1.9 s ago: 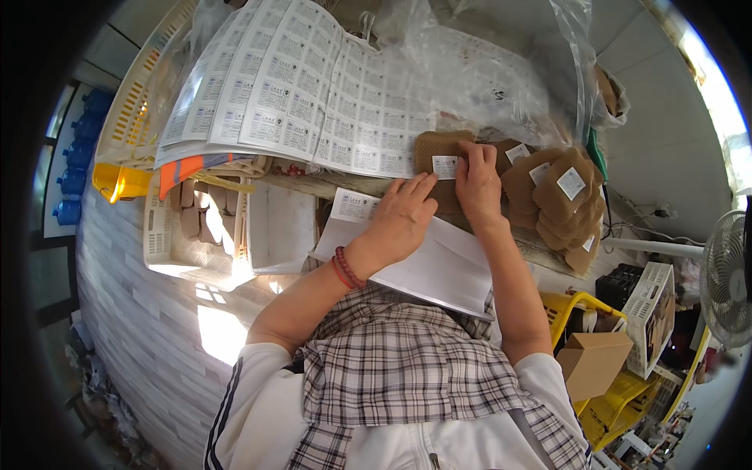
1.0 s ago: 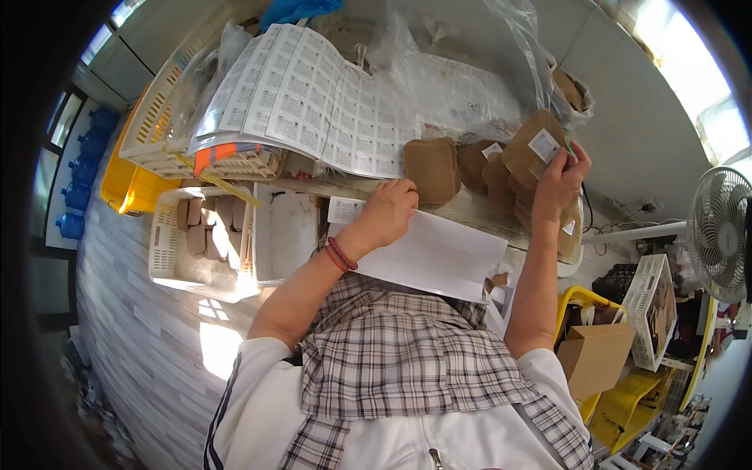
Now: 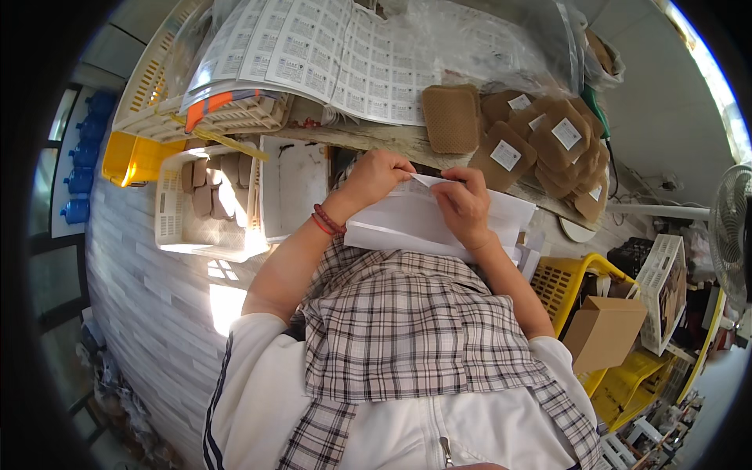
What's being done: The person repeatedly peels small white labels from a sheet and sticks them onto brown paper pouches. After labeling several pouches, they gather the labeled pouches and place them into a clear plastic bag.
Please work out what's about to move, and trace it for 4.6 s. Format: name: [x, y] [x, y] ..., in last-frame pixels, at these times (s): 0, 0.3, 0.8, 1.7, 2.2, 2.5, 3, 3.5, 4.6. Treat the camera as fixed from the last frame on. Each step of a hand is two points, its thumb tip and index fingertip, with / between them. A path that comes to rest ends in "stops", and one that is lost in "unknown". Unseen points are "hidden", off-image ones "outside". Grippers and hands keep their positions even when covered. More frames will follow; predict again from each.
white label backing sheet: [432, 220] [427, 211] [444, 204] [443, 199] [444, 203] [451, 203] [451, 220] [444, 222] [453, 210]
brown pouch: [451, 119] [451, 119] [451, 119] [450, 117] [453, 116] [514, 98] [562, 126] stops
small white label: [428, 181] [458, 182] [453, 117] [451, 121] [456, 116] [518, 95] [571, 116] stops
small white label: hidden hidden hidden hidden hidden hidden hidden [409, 184] [453, 118]
left hand: [408, 176]/[410, 172] [405, 168]/[405, 166] [430, 157]/[427, 157] [431, 153]/[432, 152] [431, 156]/[430, 155] [430, 156]/[428, 156] [429, 174]/[429, 165] [401, 177]/[403, 173] [429, 154]/[425, 155]
right hand: [439, 191]/[439, 187] [470, 167]/[471, 166] [467, 111]/[469, 112] [468, 113]/[470, 105] [473, 109]/[477, 104] [543, 100]/[547, 96] [442, 179]/[449, 158] [430, 182]/[432, 180] [464, 110]/[467, 111]

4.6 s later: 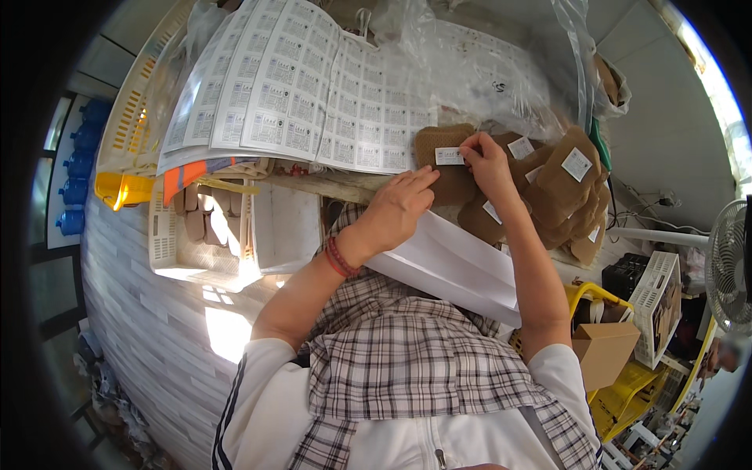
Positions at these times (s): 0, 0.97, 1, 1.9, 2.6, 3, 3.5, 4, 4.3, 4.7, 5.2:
brown pouch: [445, 159] [443, 160] [443, 159] [453, 155] [490, 148] [564, 178] [564, 186] stops
small white label: [449, 155] [444, 160] [444, 160] [457, 147] [493, 138] [566, 171] [571, 181] stops
small white label: hidden hidden hidden hidden hidden [391, 229] [381, 235] [381, 237] [384, 236] [459, 160] [442, 149]
left hand: [423, 205]/[418, 205] [424, 204]/[422, 201] [424, 204]/[422, 201] [420, 201]/[418, 201] [415, 204]/[415, 202] [395, 218]/[404, 213] [382, 223]/[392, 203] [391, 219]/[391, 222] [395, 221]/[393, 217] [410, 205]/[410, 203] [414, 198]/[417, 193]
right hand: [461, 149]/[464, 150] [456, 155]/[461, 146] [455, 156]/[460, 145] [474, 142]/[481, 136] [514, 138]/[515, 125] [554, 171]/[574, 154] [399, 228]/[402, 223] [400, 232]/[401, 230] [400, 238]/[402, 237] [474, 157]/[476, 158] [453, 142]/[455, 142]

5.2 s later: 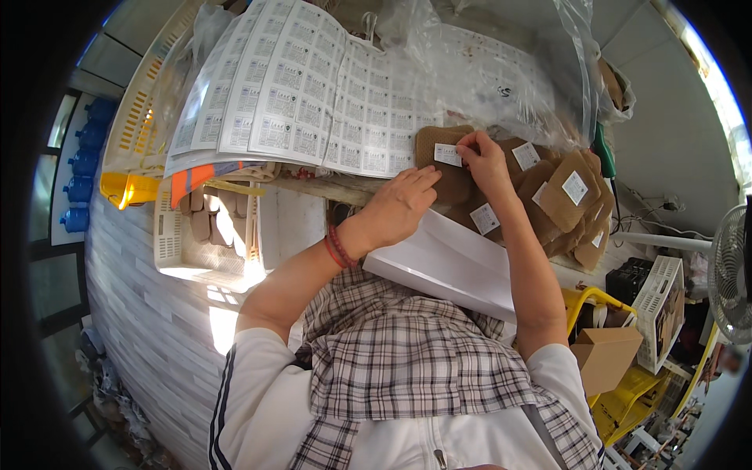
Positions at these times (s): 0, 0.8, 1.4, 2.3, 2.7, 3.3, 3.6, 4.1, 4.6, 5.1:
white label backing sheet: [442, 263] [440, 262] [441, 261] [444, 264] [448, 270] [366, 260] [265, 261] hidden hidden hidden
brown pouch: [444, 160] [444, 160] [445, 160] [444, 160] [451, 148] [496, 195] [496, 205] [495, 204] [491, 206] [506, 159]
small white label: [448, 154] [448, 155] [446, 156] [445, 155] [457, 139] [499, 191] [502, 201] [499, 201] [491, 207] [517, 155]
left hand: [419, 202]/[423, 198] [421, 201]/[423, 197] [426, 201]/[422, 200] [424, 203]/[421, 203] [415, 224]/[414, 225] [251, 283]/[255, 275] [213, 313]/[216, 302] [423, 248]/[455, 220] [450, 216]/[472, 209] [474, 190]/[479, 170]
right hand: [459, 146]/[461, 146] [459, 148]/[462, 148] [459, 149]/[461, 147] [461, 146]/[463, 139] [488, 136]/[490, 134] [509, 201]/[520, 179] [509, 213]/[521, 191] [595, 251]/[601, 249] [595, 219]/[601, 220] [595, 220]/[599, 220]

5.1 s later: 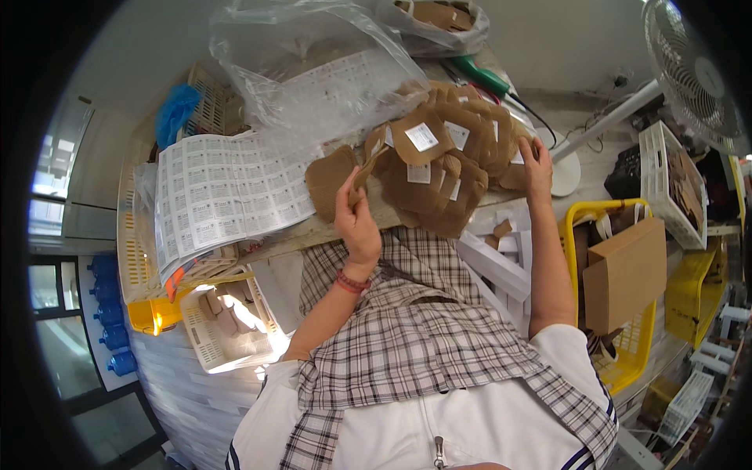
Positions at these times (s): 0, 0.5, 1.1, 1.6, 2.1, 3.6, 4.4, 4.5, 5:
brown pouch: [374, 150] [399, 157] [406, 153] stops
small white label: [381, 141] [402, 156] [406, 151] stops
clear plastic bag: hidden hidden hidden [516, 227] [560, 297] [342, 270] [346, 268] stops
left hand: [363, 191]/[357, 173] [422, 219]/[416, 176] [397, 226]/[379, 197] [375, 211]/[365, 184] [462, 267]/[477, 238] [264, 272]/[274, 268] [283, 272]/[291, 266] [288, 269]/[296, 264] [288, 266]/[299, 260]
right hand: [522, 141]/[534, 138] [539, 228]/[537, 227] [452, 239]/[459, 233] [522, 241]/[526, 240] [572, 298]/[560, 286] [542, 147]/[545, 145] [438, 205]/[479, 199] [439, 198]/[479, 192] [442, 182]/[455, 169]

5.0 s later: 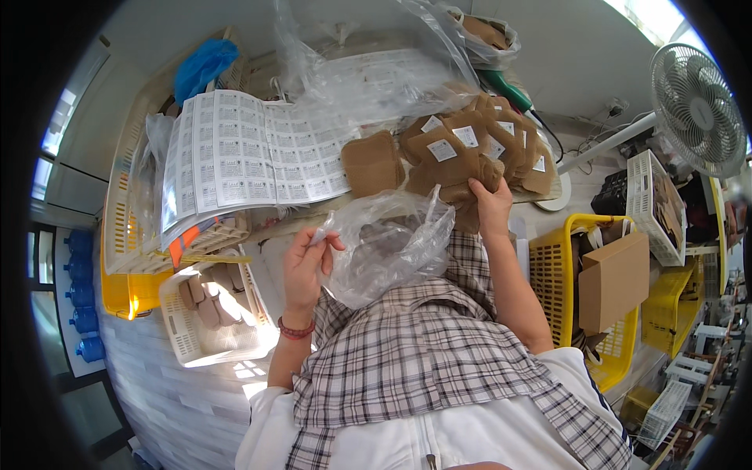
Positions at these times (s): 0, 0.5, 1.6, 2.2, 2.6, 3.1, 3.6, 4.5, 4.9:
brown pouch: [465, 137] [465, 137] [465, 137] [465, 137] [465, 137] [465, 137] [465, 137] [465, 137] [476, 159]
small white label: [465, 136] [465, 136] [465, 136] [465, 136] [465, 136] [465, 136] [465, 136] [465, 136] [480, 156]
bunch of brown pouches: [479, 182] [476, 151] [389, 249] [389, 249] [389, 249] [389, 249] [389, 249] hidden hidden
brown pouch: hidden hidden [414, 187] [457, 187] [451, 193] [445, 182] [447, 121] [380, 241] [380, 241]
bunch of brown pouches: [503, 146] [503, 146] [503, 146] [503, 146] [503, 146] [503, 146] [503, 146] [492, 155] [490, 154]
left hand: [320, 240]/[334, 234] [324, 224]/[337, 196] [320, 228]/[331, 205] [327, 235]/[339, 213] [330, 232]/[344, 211] [336, 231]/[350, 210] [333, 226]/[341, 198] [323, 219]/[330, 193] [326, 217]/[334, 189]
right hand: [470, 179]/[479, 169] [499, 157]/[495, 137] [432, 195]/[430, 180] [480, 199]/[472, 167] [462, 205]/[420, 163] [451, 189]/[440, 167] [451, 141]/[446, 122] [498, 149]/[544, 136] [494, 151]/[528, 141]

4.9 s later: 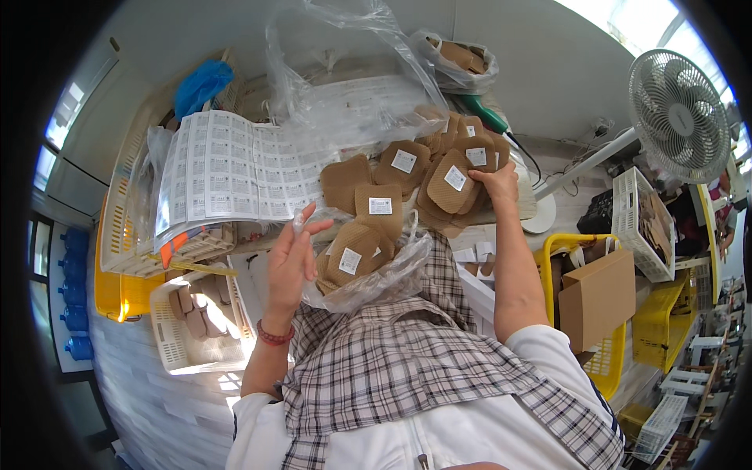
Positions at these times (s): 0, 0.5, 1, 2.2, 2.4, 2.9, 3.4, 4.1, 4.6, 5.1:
brown pouch: [452, 181] [470, 176] [517, 158] [340, 306] [342, 300] [342, 300] [342, 300] hidden hidden hidden
small white label: [455, 177] [474, 172] [520, 152] [335, 304] [335, 301] [335, 301] [335, 301] hidden hidden hidden
clear plastic bag: [367, 264] [362, 266] [362, 268] [339, 289] [346, 283] [355, 276] [344, 279] [335, 275] [347, 269] [343, 273]
bunch of brown pouches: [468, 176] [483, 175] [523, 146] [332, 276] [339, 272] stops
brown pouch: hidden hidden [479, 222] [479, 222] [479, 222] [474, 205] [477, 208] [324, 271] stops
brown pouch: hidden hidden hidden [421, 224] [418, 221] [477, 218] hidden hidden hidden hidden
bunch of brown pouches: hidden [453, 157] [453, 157] [453, 157] [453, 157] [453, 157] [453, 157] [453, 157] [457, 147] [466, 144]
left hand: [302, 231]/[311, 207] [296, 232]/[303, 206] [297, 228]/[302, 202] [275, 275]/[300, 255] [263, 270]/[285, 247] [259, 255]/[281, 234] [268, 256]/[291, 223] [233, 236]/[255, 200] [245, 226]/[267, 193] [250, 223]/[272, 189]
right hand: [471, 174]/[506, 163] [495, 166]/[513, 159] [537, 151]/[557, 142] [344, 269]/[343, 232] [413, 227]/[429, 202] [485, 202]/[498, 195] [489, 196]/[497, 192] [362, 240]/[364, 210] [442, 141]/[493, 133] [467, 147]/[480, 148]

